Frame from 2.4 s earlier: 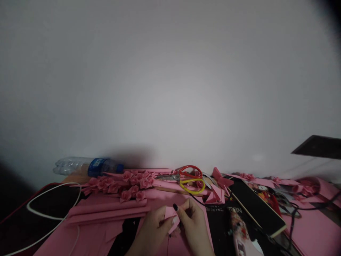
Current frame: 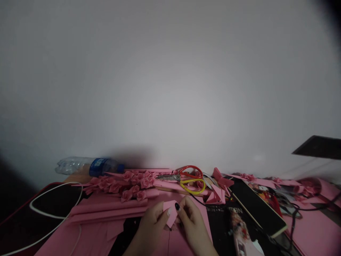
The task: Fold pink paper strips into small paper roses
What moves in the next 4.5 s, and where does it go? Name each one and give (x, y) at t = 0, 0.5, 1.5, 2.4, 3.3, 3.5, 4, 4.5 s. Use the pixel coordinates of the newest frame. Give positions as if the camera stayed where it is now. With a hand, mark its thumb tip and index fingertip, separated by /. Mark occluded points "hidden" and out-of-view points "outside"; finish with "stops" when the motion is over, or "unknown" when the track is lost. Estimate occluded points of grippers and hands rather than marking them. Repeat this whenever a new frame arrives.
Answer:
small folded pink paper: (170, 213) (171, 208) (170, 202) stops
left hand: (174, 208)/(178, 210) (173, 205)/(170, 217) (172, 203)/(170, 212) (173, 205)/(165, 213) (175, 210)/(171, 215) (177, 211)/(175, 213) (175, 208)/(168, 216) (175, 206)/(164, 214)
right hand: (177, 204)/(180, 214) (184, 199)/(185, 202) (175, 212)/(178, 217) (179, 203)/(180, 208) (176, 205)/(181, 218) (176, 205)/(181, 217) (176, 206)/(181, 217) (177, 203)/(180, 214)

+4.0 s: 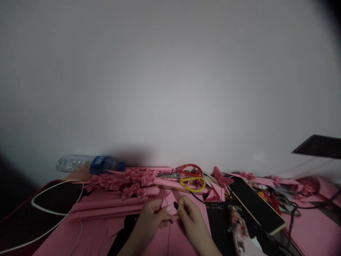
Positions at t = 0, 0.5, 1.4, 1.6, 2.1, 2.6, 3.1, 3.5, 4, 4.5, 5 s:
small folded pink paper: (170, 203) (170, 202) (171, 200) (171, 199) (168, 202) (167, 204) (170, 204) (170, 204) (170, 209) (173, 212) (172, 216)
left hand: (176, 205)/(168, 213) (175, 204)/(164, 211) (174, 203)/(172, 208) (171, 198)/(170, 204) (165, 190)/(167, 195) (166, 195)/(166, 198) (171, 205)/(167, 190) (171, 205)/(169, 194) (174, 205)/(171, 198) (176, 207)/(175, 204) (173, 214)/(175, 208)
right hand: (177, 203)/(181, 215) (177, 201)/(181, 212) (176, 203)/(180, 210) (178, 202)/(182, 211) (178, 204)/(180, 211) (173, 211)/(175, 209) (171, 210)/(174, 210) (171, 211)/(171, 208) (176, 205)/(177, 213) (180, 201)/(182, 211) (178, 202)/(181, 210)

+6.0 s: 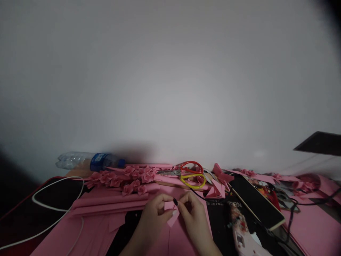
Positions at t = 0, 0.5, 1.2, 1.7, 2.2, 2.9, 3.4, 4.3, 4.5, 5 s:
small folded pink paper: (172, 212) (172, 212) (172, 213) (172, 213) (170, 211) (174, 209) (172, 201) (173, 201) (172, 201) (171, 197)
left hand: (172, 211)/(175, 203) (173, 209)/(176, 205) (173, 212)/(176, 205) (173, 210)/(175, 207) (173, 206)/(173, 203) (175, 207)/(175, 201) (171, 198)/(169, 192) (175, 201)/(173, 209) (175, 200)/(171, 209) (174, 199)/(168, 208)

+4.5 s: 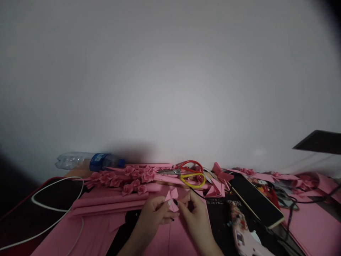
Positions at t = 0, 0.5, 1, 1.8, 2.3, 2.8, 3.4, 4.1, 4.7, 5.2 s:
small folded pink paper: (172, 200) (171, 196) (171, 197) (171, 198) (172, 197) (172, 196) (172, 193) (168, 201) (171, 204) (170, 207)
left hand: (176, 199)/(171, 208) (174, 198)/(168, 207) (176, 198)/(167, 208) (176, 199)/(169, 208) (176, 203)/(172, 207) (174, 199)/(171, 205) (173, 198)/(172, 202) (172, 201)/(171, 195) (172, 207)/(172, 197) (170, 211)/(174, 198)
right hand: (178, 199)/(183, 207) (177, 204)/(178, 210) (175, 206)/(176, 211) (177, 200)/(182, 212) (176, 200)/(180, 211) (179, 200)/(178, 207) (176, 199)/(180, 209) (175, 200)/(180, 210) (182, 196)/(181, 199) (176, 204)/(175, 205)

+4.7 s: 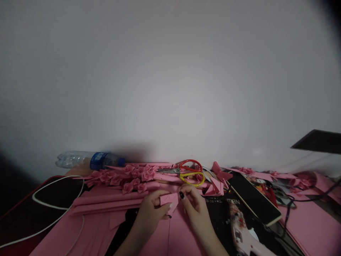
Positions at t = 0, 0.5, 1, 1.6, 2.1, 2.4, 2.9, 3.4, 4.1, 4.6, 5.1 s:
small folded pink paper: (170, 202) (170, 205) (172, 213) (172, 207) (172, 205) (172, 206) (176, 214) (176, 215) (175, 212) (174, 197) (168, 197)
left hand: (172, 205)/(171, 195) (170, 209)/(174, 197) (171, 214)/(176, 198) (176, 207)/(175, 195) (175, 204)/(173, 194) (175, 206)/(174, 194) (174, 218)/(175, 190) (175, 219)/(175, 192) (176, 212)/(175, 192) (168, 189)/(170, 193) (171, 195)/(170, 190)
right hand: (181, 194)/(180, 197) (175, 202)/(174, 203) (173, 205)/(174, 211) (177, 199)/(172, 201) (181, 196)/(170, 200) (182, 195)/(171, 203) (175, 200)/(183, 211) (174, 203)/(182, 214) (175, 200)/(183, 211) (181, 195)/(179, 198) (179, 203)/(171, 193)

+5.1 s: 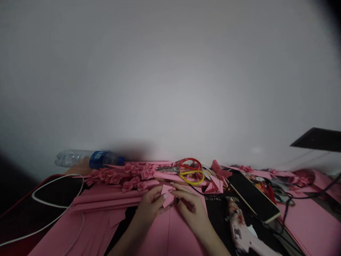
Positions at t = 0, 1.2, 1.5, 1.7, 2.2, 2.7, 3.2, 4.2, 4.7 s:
small folded pink paper: (168, 196) (170, 199) (170, 200) (171, 202) (171, 203) (172, 201) (173, 203) (171, 195) (171, 195)
left hand: (170, 193)/(170, 188) (174, 197)/(175, 194) (174, 199)/(176, 195) (177, 201)/(178, 197) (177, 202)/(179, 198) (177, 206)/(179, 197) (177, 205)/(178, 199) (172, 199)/(175, 194) (172, 199)/(176, 192)
right hand: (179, 201)/(170, 192) (173, 204)/(172, 199) (171, 206)/(172, 203) (172, 204)/(173, 204) (175, 199)/(177, 204) (176, 195)/(180, 198) (173, 198)/(178, 207) (178, 196)/(180, 193) (178, 196)/(180, 194)

